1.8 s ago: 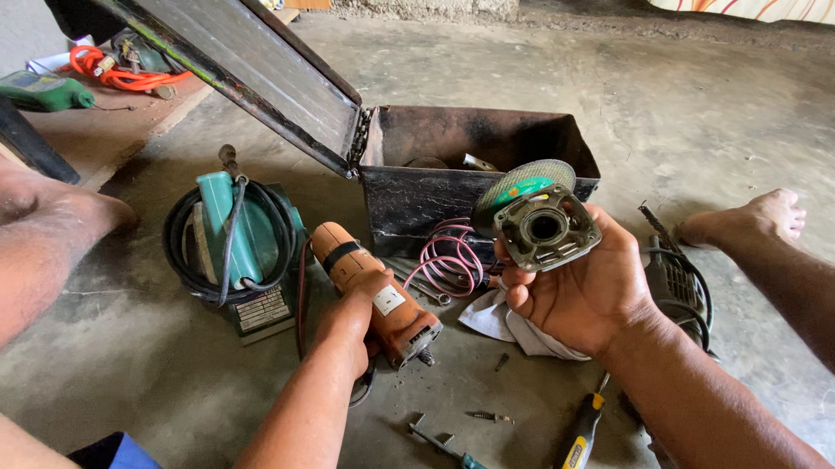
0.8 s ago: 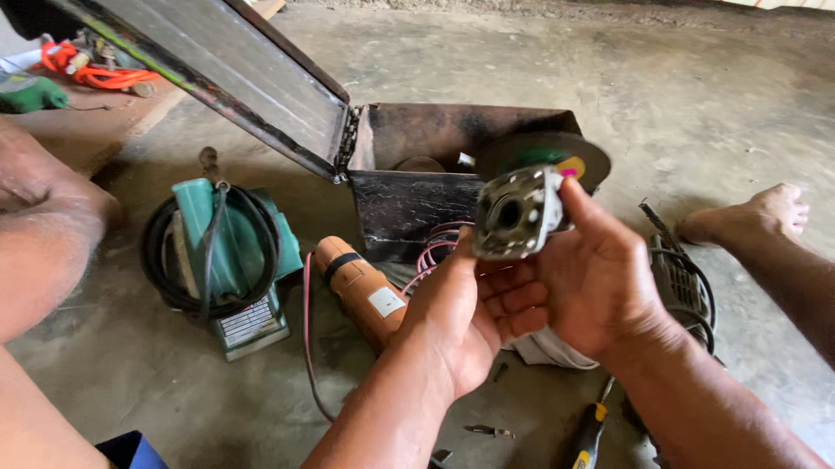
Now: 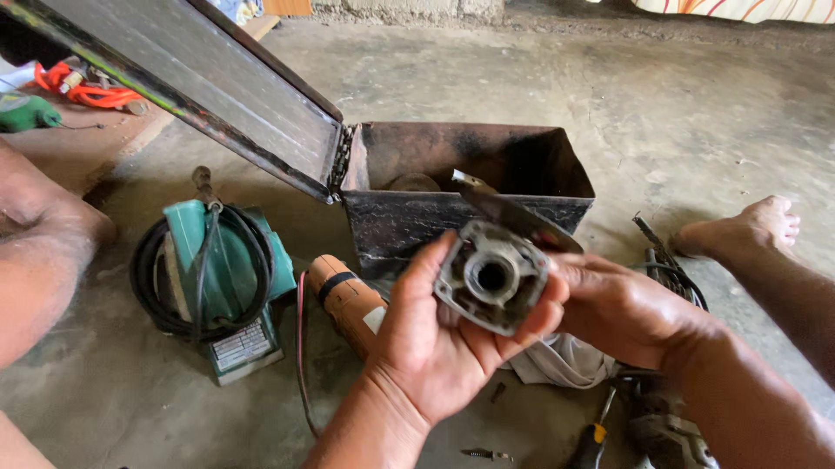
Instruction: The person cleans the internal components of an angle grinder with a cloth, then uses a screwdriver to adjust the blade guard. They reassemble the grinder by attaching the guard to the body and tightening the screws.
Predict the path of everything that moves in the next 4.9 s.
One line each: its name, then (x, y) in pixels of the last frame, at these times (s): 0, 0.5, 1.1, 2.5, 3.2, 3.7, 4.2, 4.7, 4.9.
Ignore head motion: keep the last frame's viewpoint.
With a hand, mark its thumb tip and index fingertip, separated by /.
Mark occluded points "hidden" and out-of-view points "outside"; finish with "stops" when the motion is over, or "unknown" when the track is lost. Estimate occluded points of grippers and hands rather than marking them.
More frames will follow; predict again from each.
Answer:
metal grinder gear head with cutting disc: (494, 266) (432, 224) (420, 245) (406, 260) (397, 257) (413, 265) (425, 269) (401, 254) (391, 251)
stained white cloth: (558, 360) (533, 332) (535, 338) (503, 333) (501, 344) (515, 343) (507, 310) (523, 287) (504, 312)
left hand: (447, 235)/(527, 249) (380, 208)/(440, 197) (361, 208)/(434, 216) (361, 225)/(413, 230) (350, 227)/(410, 232) (370, 233)/(426, 235) (385, 239)/(443, 240) (357, 226)/(416, 225) (350, 227)/(402, 224)
right hand: (549, 266)/(498, 268) (556, 308)/(568, 294) (556, 308)/(551, 310) (511, 287)/(531, 276) (518, 277)/(528, 279) (529, 264)/(519, 264) (585, 234)/(527, 268) (599, 227)/(559, 208) (524, 270)/(501, 253)

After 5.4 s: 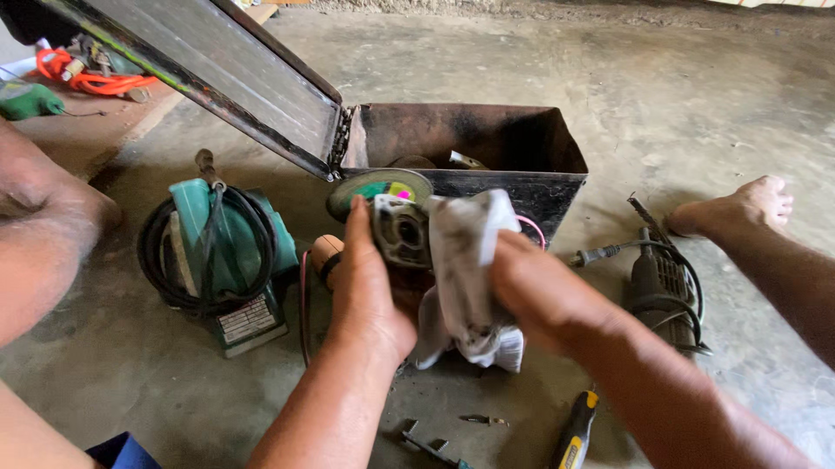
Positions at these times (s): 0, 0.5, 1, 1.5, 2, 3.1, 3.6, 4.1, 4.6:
metal grinder gear head with cutting disc: (397, 221) (392, 208) (378, 198) (402, 207) (402, 212) (360, 184) (369, 174) (369, 174) (352, 183)
stained white cloth: (467, 276) (449, 300) (442, 287) (459, 280) (462, 278) (466, 281) (442, 286) (421, 310) (437, 322)
left hand: (355, 204)/(412, 207) (363, 199)/(404, 203) (346, 184)/(392, 195) (387, 193)/(427, 200) (371, 187)/(405, 190) (318, 161)/(358, 157) (324, 133)/(362, 138) (320, 125)/(354, 132) (313, 134)/(339, 142)
right hand: (466, 238)/(435, 229) (439, 265)/(425, 265) (425, 254)/(418, 259) (428, 217)/(423, 224) (468, 205)/(445, 205) (460, 231)/(441, 241) (452, 255)/(447, 267) (397, 277)/(377, 274) (428, 284)/(416, 283)

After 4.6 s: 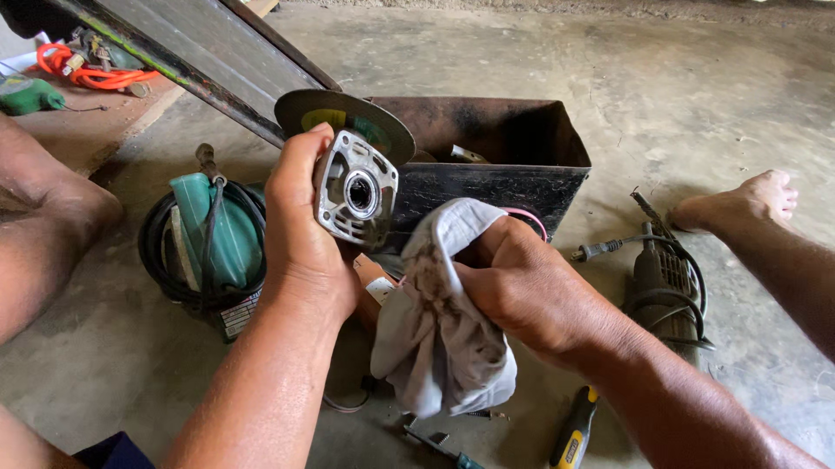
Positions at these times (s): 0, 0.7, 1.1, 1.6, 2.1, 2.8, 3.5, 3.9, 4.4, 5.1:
metal grinder gear head with cutting disc: (355, 176) (359, 179) (338, 179) (332, 170) (338, 168) (395, 221) (390, 224) stops
stained white cloth: (441, 317) (436, 315) (438, 359) (458, 375) stops
yellow and black screwdriver: (575, 426) (575, 426) (575, 426) (575, 426) (570, 314) hidden (604, 337) hidden (578, 317) (571, 310)
left hand: (315, 126)/(341, 135) (318, 135)/(345, 142) (300, 138)/(334, 156) (288, 125)/(319, 148) (296, 120)/(319, 132) (364, 180)/(393, 189) (359, 180)/(382, 190) (357, 182)/(385, 188) (364, 180)/(389, 192) (369, 182)/(389, 207)
right hand: (431, 278)/(419, 277) (441, 253)/(414, 238) (420, 315)/(405, 300) (570, 385)/(580, 388) (541, 310)/(524, 292) (515, 260)/(447, 264) (489, 282)/(465, 301) (507, 253)/(481, 311) (453, 275)/(468, 277) (486, 259)/(488, 285)

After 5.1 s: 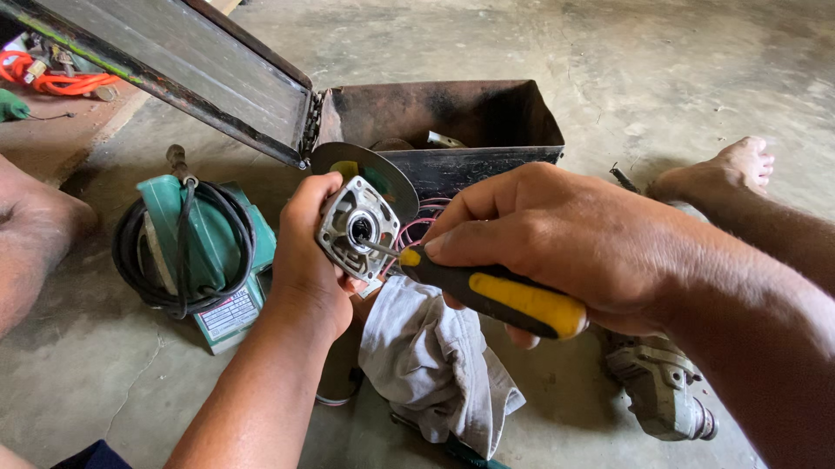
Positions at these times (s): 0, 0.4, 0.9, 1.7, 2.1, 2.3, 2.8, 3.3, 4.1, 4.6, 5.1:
metal grinder gear head with cutting disc: (359, 219) (372, 225) (364, 223) (345, 209) (354, 211) (360, 214) (360, 215) (358, 215) (353, 210) stops
yellow and black screwdriver: (476, 287) (485, 271) (472, 269) (496, 272) (489, 271) (484, 269) (488, 268) (484, 276) (492, 276) (469, 272) (469, 269)
left hand: (331, 173)/(352, 198) (350, 169)/(374, 194) (340, 168)/(371, 191) (318, 174)/(349, 197) (326, 170)/(353, 195) (335, 171)/(362, 200) (338, 176)/(356, 201) (332, 170)/(353, 196) (316, 172)/(339, 194) (323, 180)/(357, 197) (322, 187)/(360, 203)
right hand: (447, 244)/(454, 270) (446, 244)/(428, 259) (419, 223)/(419, 271) (476, 284)/(428, 251) (461, 222)/(441, 255) (438, 249)/(404, 255) (449, 228)/(428, 243) (441, 253)/(425, 224) (456, 262)/(452, 249) (427, 253)/(435, 241) (426, 243)/(429, 232)

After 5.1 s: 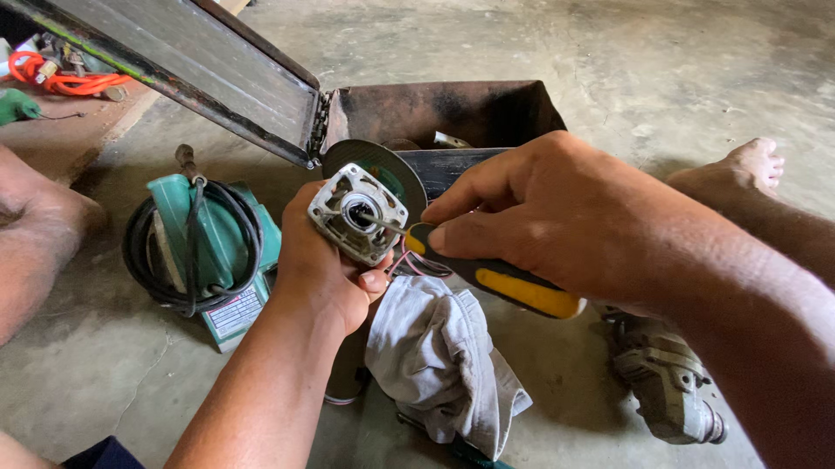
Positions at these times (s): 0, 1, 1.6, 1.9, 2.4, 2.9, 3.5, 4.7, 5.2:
metal grinder gear head with cutting disc: (361, 208) (355, 204) (355, 210) (361, 216) (368, 210) (374, 208) (396, 221) (387, 220) (380, 220)
yellow and black screwdriver: (480, 268) (481, 260) (513, 266) (506, 268) (499, 263) (520, 152) (477, 127) (479, 135) (486, 139)
left hand: (332, 186)/(369, 202) (328, 177)/(372, 194) (329, 149)/(369, 169) (340, 149)/(373, 175) (344, 172)/(377, 188) (344, 168)/(379, 193) (365, 177)/(394, 188) (359, 175)/(392, 180) (355, 158)/(390, 174)
right hand: (436, 242)/(439, 231) (440, 226)/(448, 229) (456, 234)/(461, 235) (399, 244)/(389, 246) (442, 218)/(457, 239) (474, 157)/(482, 170) (430, 155)/(448, 154) (434, 166)/(449, 173) (440, 173)/(449, 177)

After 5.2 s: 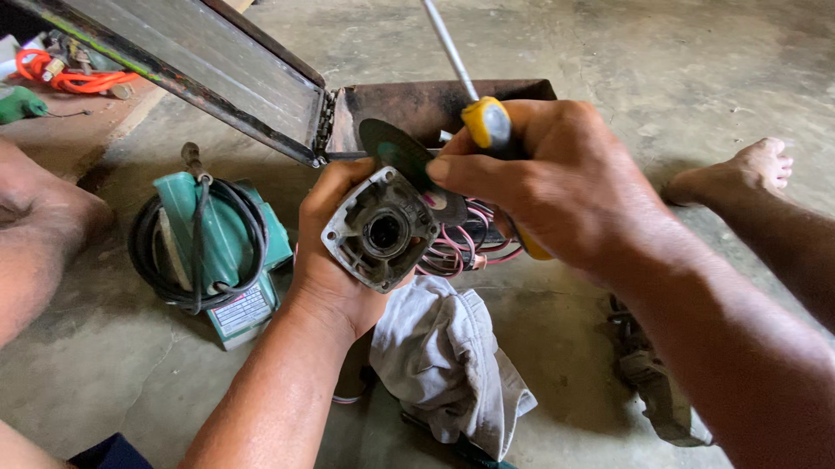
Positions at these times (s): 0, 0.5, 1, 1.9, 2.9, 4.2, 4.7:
metal grinder gear head with cutting disc: (385, 219) (397, 217) (403, 199) (336, 196) (351, 203) (413, 253) (366, 221)
yellow and black screwdriver: (493, 138) (508, 165) (538, 186) (540, 309) (575, 346) (576, 363) (580, 383)
left hand: (360, 157)/(395, 172) (367, 149)/(413, 162) (380, 156)/(405, 174) (289, 164)/(341, 161) (309, 173)/(352, 170) (383, 224)/(434, 227) (327, 189)/(379, 188)
right hand: (446, 172)/(455, 176) (471, 154)/(440, 139) (505, 183)/(479, 162) (510, 297)/(519, 295) (546, 320)/(550, 330) (549, 330)/(556, 334) (486, 281)/(473, 304)

